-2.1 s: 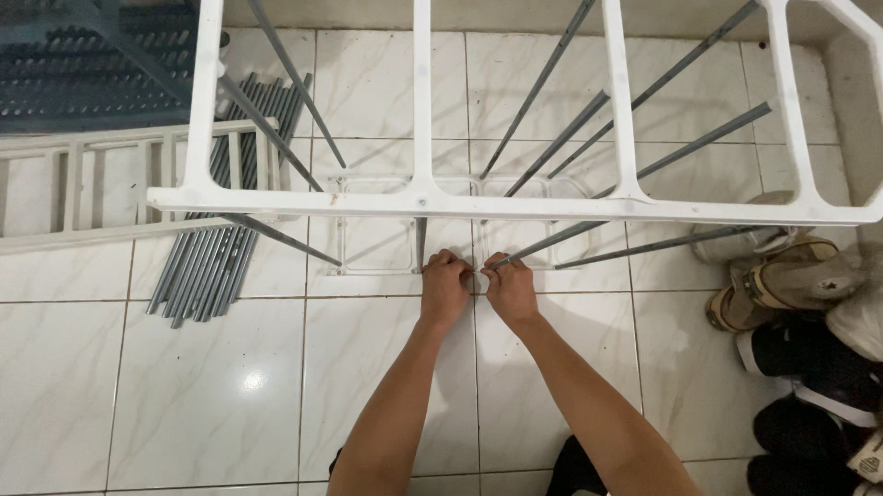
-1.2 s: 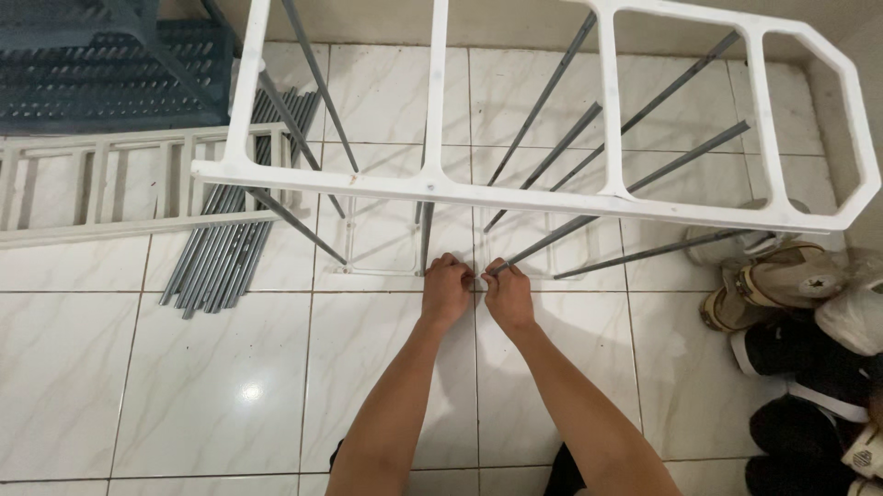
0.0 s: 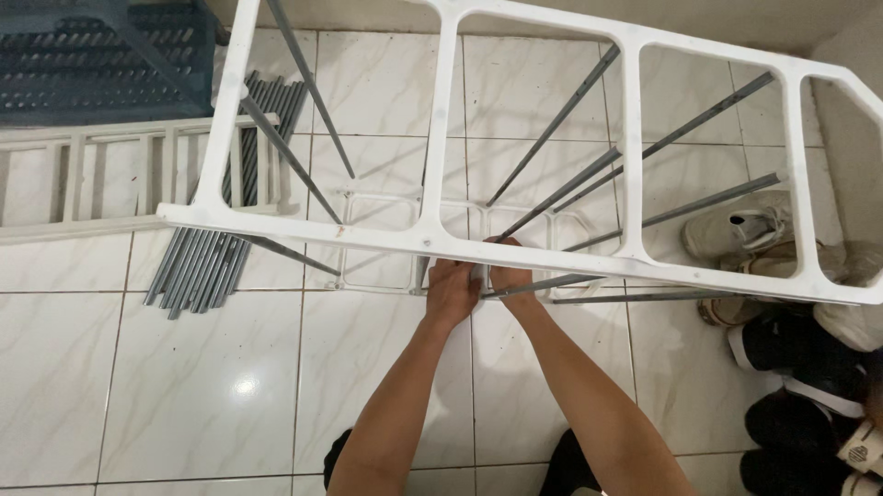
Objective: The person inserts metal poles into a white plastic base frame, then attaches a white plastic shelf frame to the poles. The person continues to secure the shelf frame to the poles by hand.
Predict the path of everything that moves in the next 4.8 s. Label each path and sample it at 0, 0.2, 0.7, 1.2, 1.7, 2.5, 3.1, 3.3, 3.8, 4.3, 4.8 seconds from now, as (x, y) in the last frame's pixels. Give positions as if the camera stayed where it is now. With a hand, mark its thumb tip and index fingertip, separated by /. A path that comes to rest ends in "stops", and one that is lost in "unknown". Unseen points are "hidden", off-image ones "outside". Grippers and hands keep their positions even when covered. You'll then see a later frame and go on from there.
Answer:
white plastic rack with gray metal poles: (517, 186) (523, 192) (519, 192) (516, 199) (513, 204) (516, 218) (514, 217) (515, 229) (512, 223) (525, 226) (524, 228)
left hand: (476, 283)/(477, 259) (478, 281)/(472, 253) (477, 270)/(477, 249) (463, 251)/(467, 233) (462, 249)/(462, 228) (462, 255)/(462, 230) (465, 260)/(466, 237) (467, 275)/(470, 252) (464, 257)/(468, 222) stops
right hand: (494, 249)/(488, 243) (489, 250)/(490, 246) (491, 248)/(490, 242) (493, 247)/(489, 245) (492, 246)/(488, 244) (492, 247)/(489, 246) (491, 251)/(489, 250) (492, 268)/(489, 266) (509, 251)/(507, 231) (502, 219)/(498, 213) (502, 219)/(495, 214)

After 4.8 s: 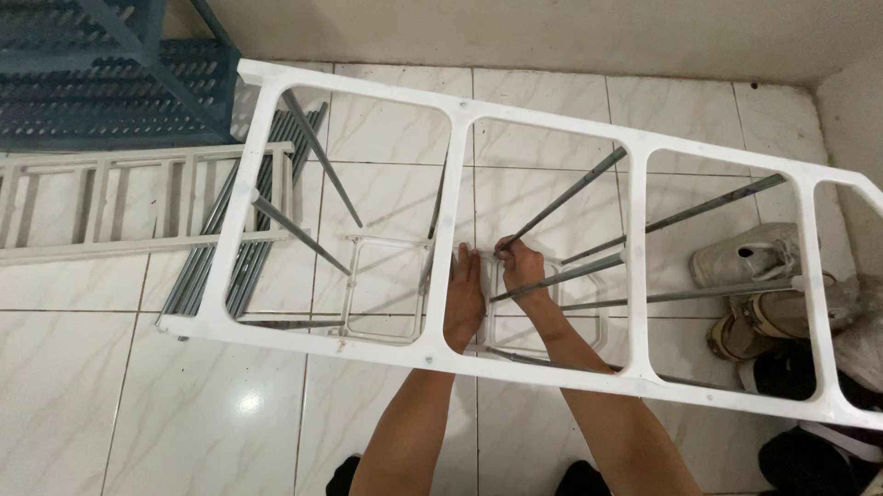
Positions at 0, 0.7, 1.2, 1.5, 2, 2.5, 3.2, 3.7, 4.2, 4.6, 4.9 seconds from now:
white plastic rack with gray metal poles: (528, 259) (525, 260) (522, 266) (523, 271) (518, 288) (521, 254) (524, 291) (516, 233) (506, 220) (525, 207) (531, 185)
left hand: (467, 289)/(473, 251) (473, 288)/(476, 252) (475, 291)/(475, 253) (475, 292)/(478, 254) (479, 288)/(476, 251) (476, 293)/(476, 252) (476, 285)/(477, 250) (480, 283)/(476, 250) (484, 318)/(489, 289) (478, 343)/(489, 324) (479, 337)/(490, 324)
right hand: (506, 249)/(499, 244) (500, 249)/(502, 245) (502, 251)/(502, 250) (505, 250)/(502, 249) (506, 250)/(502, 247) (501, 251)/(503, 245) (502, 255)/(502, 250) (510, 290)/(501, 272) (500, 305)/(499, 297) (505, 290)/(504, 283) (513, 278)/(512, 268)

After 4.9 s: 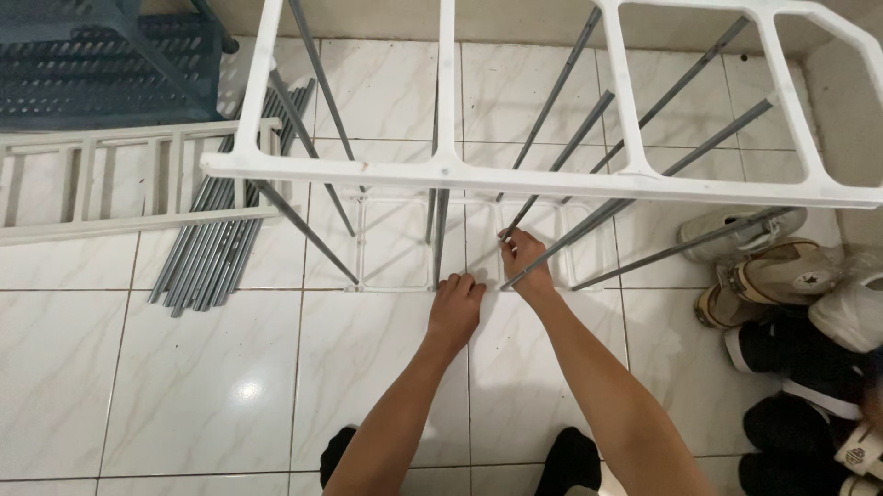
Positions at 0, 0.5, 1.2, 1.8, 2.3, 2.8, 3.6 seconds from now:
white plastic rack with gray metal poles: (521, 152) (535, 165) (553, 145) (564, 143) (579, 150) (578, 156) (582, 162)
left hand: (470, 302)/(481, 289) (478, 294)/(484, 283) (452, 292)/(446, 273) (440, 286)/(447, 279) (446, 281)/(452, 279) (447, 281)/(452, 278) (435, 269)/(442, 263)
right hand: (504, 244)/(503, 235) (507, 287)/(505, 275) (518, 278)/(538, 279) (463, 281)/(456, 275) (465, 283)/(459, 276) (467, 282)/(464, 265) (468, 277)/(461, 274)

